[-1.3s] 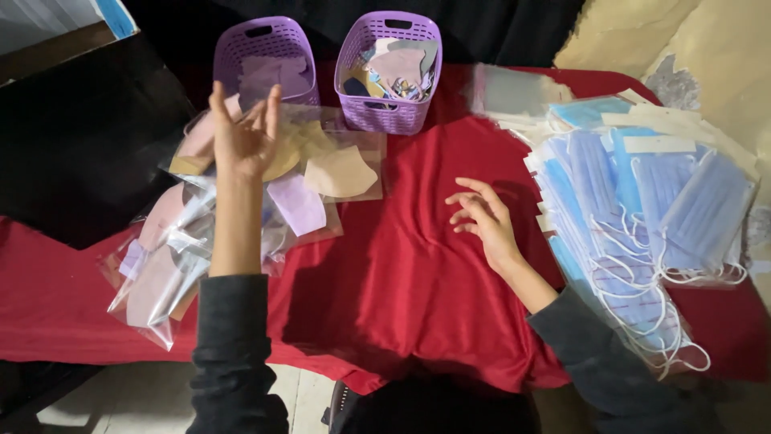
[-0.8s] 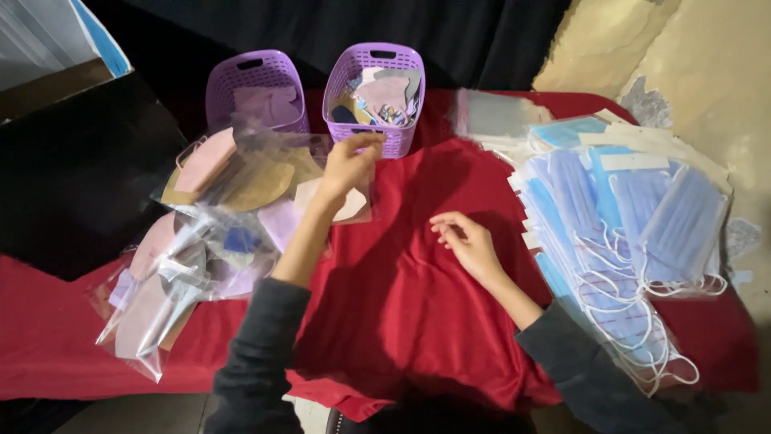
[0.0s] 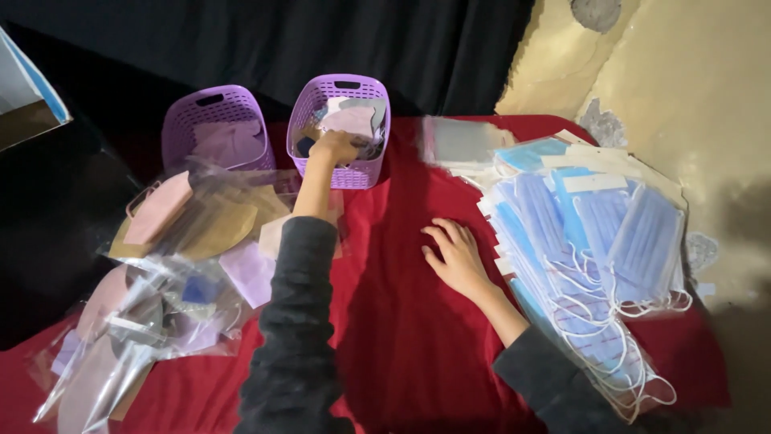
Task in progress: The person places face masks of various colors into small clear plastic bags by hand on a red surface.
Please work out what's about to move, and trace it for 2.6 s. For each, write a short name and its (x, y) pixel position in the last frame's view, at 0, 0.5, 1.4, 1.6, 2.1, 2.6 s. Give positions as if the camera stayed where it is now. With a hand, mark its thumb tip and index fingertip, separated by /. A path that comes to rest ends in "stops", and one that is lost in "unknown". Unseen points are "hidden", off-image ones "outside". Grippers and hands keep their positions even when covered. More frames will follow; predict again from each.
pale pink folded face mask with white ear loops: (349, 121) (350, 120) (392, 237) stops
left hand: (354, 152)/(350, 149) (349, 135)/(340, 139) (370, 270)/(373, 251) (355, 261)/(355, 244) (338, 256)/(346, 246) (337, 257)/(346, 249)
right hand: (424, 249)/(424, 230) (422, 250)/(422, 232) (443, 228)/(435, 217) (447, 224)/(441, 213) (449, 188)/(446, 167) (450, 173)/(453, 172)

